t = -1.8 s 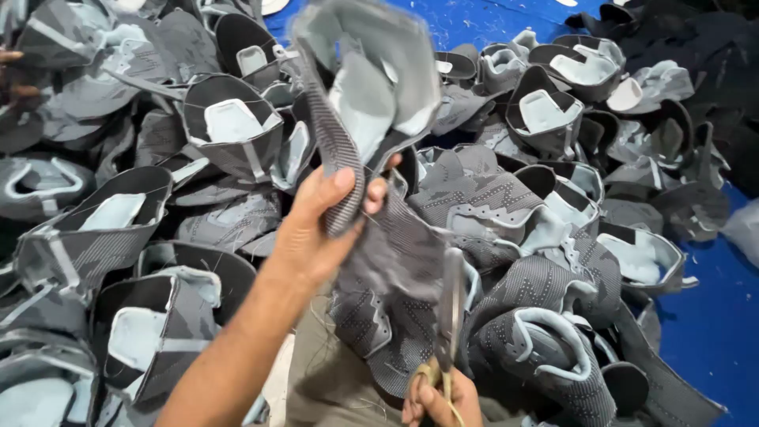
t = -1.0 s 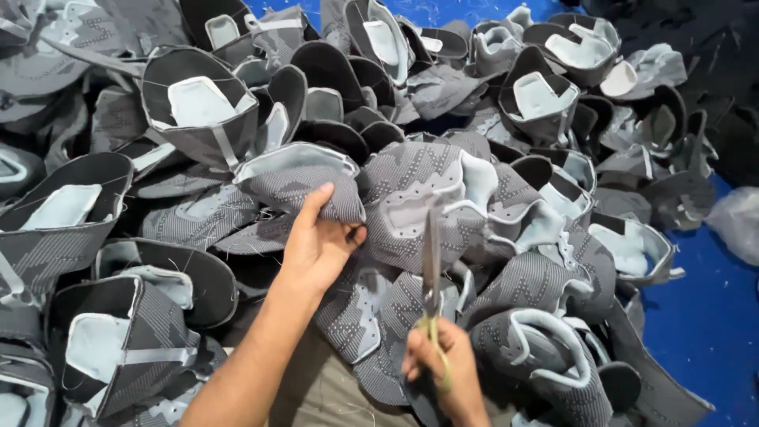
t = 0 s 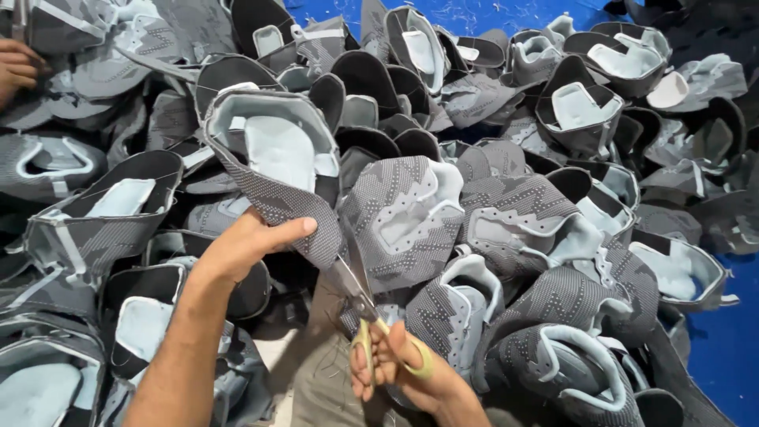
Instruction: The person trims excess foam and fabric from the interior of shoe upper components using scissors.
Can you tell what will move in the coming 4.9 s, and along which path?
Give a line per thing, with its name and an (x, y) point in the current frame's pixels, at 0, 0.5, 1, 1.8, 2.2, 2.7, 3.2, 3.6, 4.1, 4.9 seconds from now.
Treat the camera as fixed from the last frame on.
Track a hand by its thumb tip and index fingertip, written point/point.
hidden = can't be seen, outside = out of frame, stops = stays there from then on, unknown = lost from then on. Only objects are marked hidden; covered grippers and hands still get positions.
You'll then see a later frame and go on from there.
yellow-handled scissors: (364, 306) (357, 299) (448, 366) (429, 346) (432, 344) (432, 351) (430, 289) (479, 388) (442, 379) (435, 375)
grey knit shoe upper: (275, 172) (246, 209) (419, 220) (405, 224) (401, 223) (401, 229) (391, 230) (421, 256) (420, 249) (429, 256)
left hand: (308, 224)/(311, 216) (305, 267)/(302, 254) (387, 295)/(363, 252) (396, 256)/(385, 251) (382, 262)/(369, 243) (320, 234)/(316, 231) (357, 261)/(341, 236) (412, 339)/(424, 310) (402, 285)/(398, 265) (401, 276)/(397, 273)
right hand: (404, 326)/(361, 357) (358, 333)/(351, 363) (430, 412)/(429, 416) (461, 376)/(429, 404) (470, 378)/(429, 402) (465, 403)/(434, 412) (444, 331)/(421, 339) (467, 422)/outside outside (461, 410)/outside

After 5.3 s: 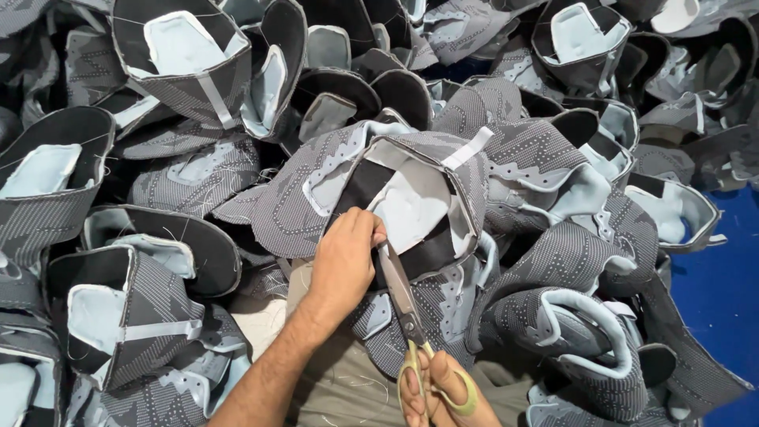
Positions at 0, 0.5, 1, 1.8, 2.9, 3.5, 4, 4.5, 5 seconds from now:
yellow-handled scissors: (410, 326) (424, 313) (437, 300) (409, 308) (450, 293) (439, 287) (438, 285) (433, 300) (437, 290)
left hand: (378, 235)/(373, 233) (375, 232)/(370, 229) (351, 226)/(351, 224) (334, 240)/(344, 229) (415, 207)/(409, 201) (411, 205)/(401, 202) stops
right hand: (445, 356)/(415, 386) (457, 354)/(417, 371) (458, 339)/(433, 358) (438, 338)/(417, 366) (469, 335)/(445, 351) (469, 321)/(435, 346) (455, 320)/(437, 345) (461, 342)/(430, 358) (465, 331)/(432, 351)

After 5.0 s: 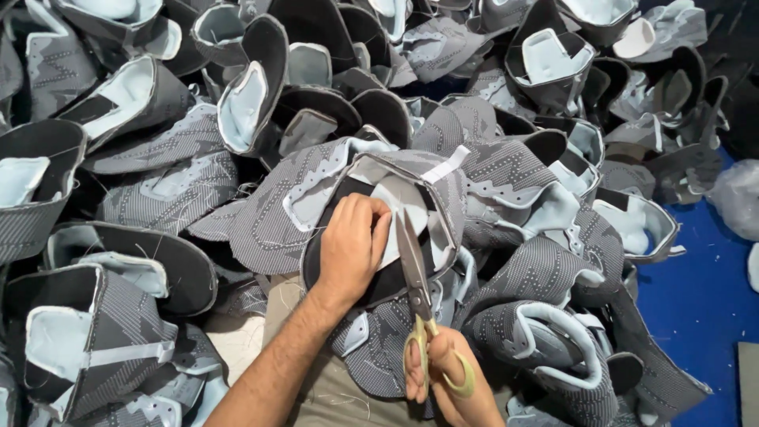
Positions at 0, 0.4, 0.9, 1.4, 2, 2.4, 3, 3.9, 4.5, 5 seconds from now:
yellow-handled scissors: (420, 301) (415, 294) (420, 310) (446, 365) (410, 360) (386, 365) (386, 366) (425, 356) (399, 330) (416, 316)
grey knit shoe upper: (385, 225) (384, 227) (395, 228) (380, 213) (385, 210) (383, 209) (378, 216) (382, 215) (385, 214) (367, 237)
left hand: (389, 217)/(380, 214) (386, 219)/(377, 216) (319, 204)/(317, 201) (332, 243)/(344, 217) (344, 289)/(335, 261) (329, 266)/(322, 266) (345, 267)/(336, 260) (307, 268)/(308, 248) (226, 188)/(207, 174) (310, 265)/(292, 241)
right hand: (447, 342)/(415, 362) (431, 331)/(416, 354) (443, 345)/(419, 367) (435, 410)/(428, 415) (429, 400)/(400, 415) (423, 401)/(387, 410) (411, 399)/(398, 421) (436, 390)/(405, 400) (406, 367)/(391, 386) (394, 343)/(415, 350)

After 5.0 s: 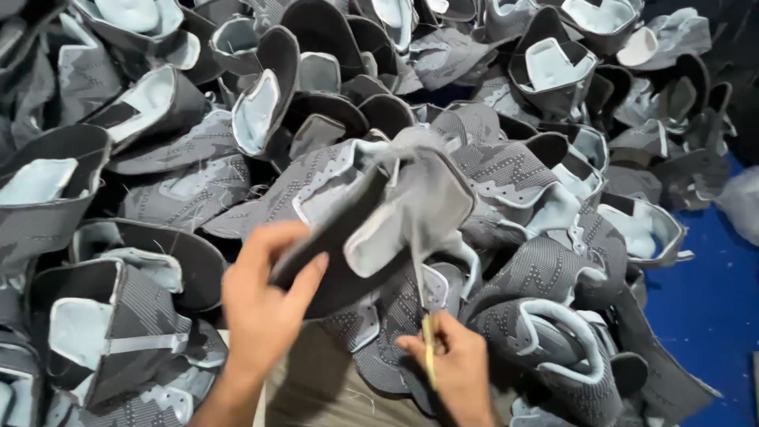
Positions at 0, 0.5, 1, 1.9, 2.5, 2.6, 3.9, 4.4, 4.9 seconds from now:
yellow-handled scissors: (425, 314) (434, 347) (423, 323) (455, 340) (417, 355) (414, 359) (392, 324) (436, 368) (429, 364)
grey knit shoe upper: (374, 231) (377, 226) (313, 205) hidden hidden hidden hidden hidden hidden
grey knit shoe upper: (311, 184) (311, 184) (335, 193) (365, 204) (398, 228) stops
left hand: (320, 258)/(303, 235) (342, 285)/(328, 255) (270, 246)/(223, 224) (387, 295)/(350, 224) (373, 287)/(361, 243) (377, 273)/(370, 256) (343, 256)/(349, 240) (379, 272)/(373, 260) (377, 269)/(371, 251)
right hand: (402, 340)/(423, 347) (419, 386)/(418, 394) (393, 348)/(412, 347) (429, 362)/(425, 372) (419, 404)/(411, 406) (431, 408)/(413, 414) (424, 349)/(399, 379) (437, 396)/(415, 394) (439, 411)/(428, 418)

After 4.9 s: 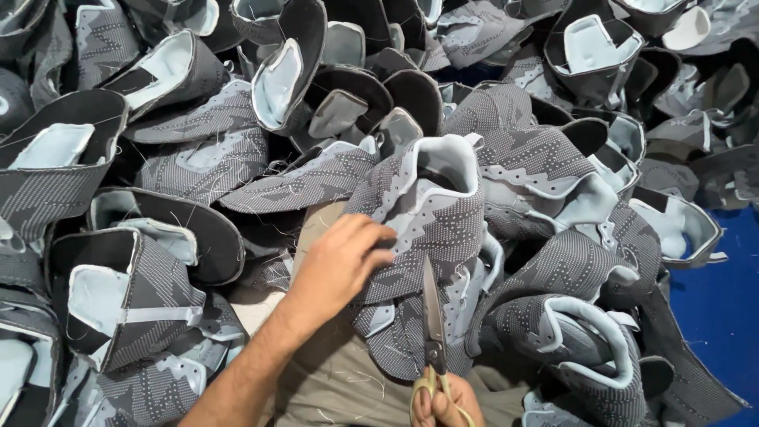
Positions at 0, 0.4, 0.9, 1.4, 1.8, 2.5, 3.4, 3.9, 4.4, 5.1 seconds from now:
yellow-handled scissors: (435, 352) (437, 356) (452, 340) (452, 355) (425, 352) (424, 347) (451, 326) (453, 325) (443, 306) (439, 286)
grey knit shoe upper: (417, 216) (408, 220) (394, 207) (413, 238) (415, 237) (420, 233) (423, 226) (423, 228) (425, 224) (421, 222)
left hand: (392, 256)/(387, 237) (357, 240)/(327, 208) (332, 275)/(301, 216) (381, 312)/(383, 299) (386, 260)/(391, 243) (372, 257)/(377, 238) (427, 252)/(406, 195) (424, 223)/(410, 220) (406, 216)/(408, 213) (402, 212)/(403, 209)
right hand: (444, 400)/(430, 405) (436, 398)/(429, 403) (415, 356)/(443, 345) (428, 392)/(432, 390) (445, 396)/(418, 396) (459, 395)/(422, 381) (467, 382)/(434, 388) (473, 361)/(449, 383) (471, 333)/(436, 364) (458, 311)/(429, 341)

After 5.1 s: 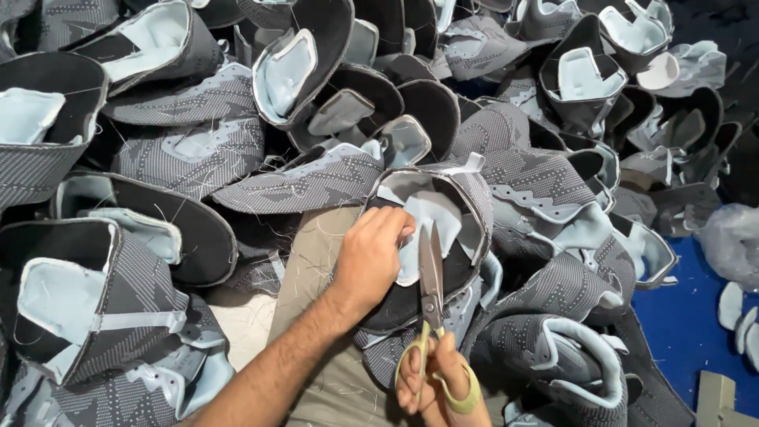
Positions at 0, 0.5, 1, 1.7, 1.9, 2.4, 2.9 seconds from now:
yellow-handled scissors: (432, 308) (440, 331) (446, 324) (443, 315) (441, 313) (433, 321) (448, 364)
left hand: (405, 231)/(407, 228) (423, 241)/(421, 217) (422, 231)/(412, 228) (424, 233)/(414, 226) (423, 232)/(414, 226) (411, 227)/(403, 221) (426, 268)/(406, 218)
right hand: (452, 337)/(418, 365) (451, 373)/(425, 390) (477, 359)/(435, 382) (469, 352)/(441, 378) (471, 345)/(437, 373) (468, 349)/(430, 385) (451, 412)/(427, 392)

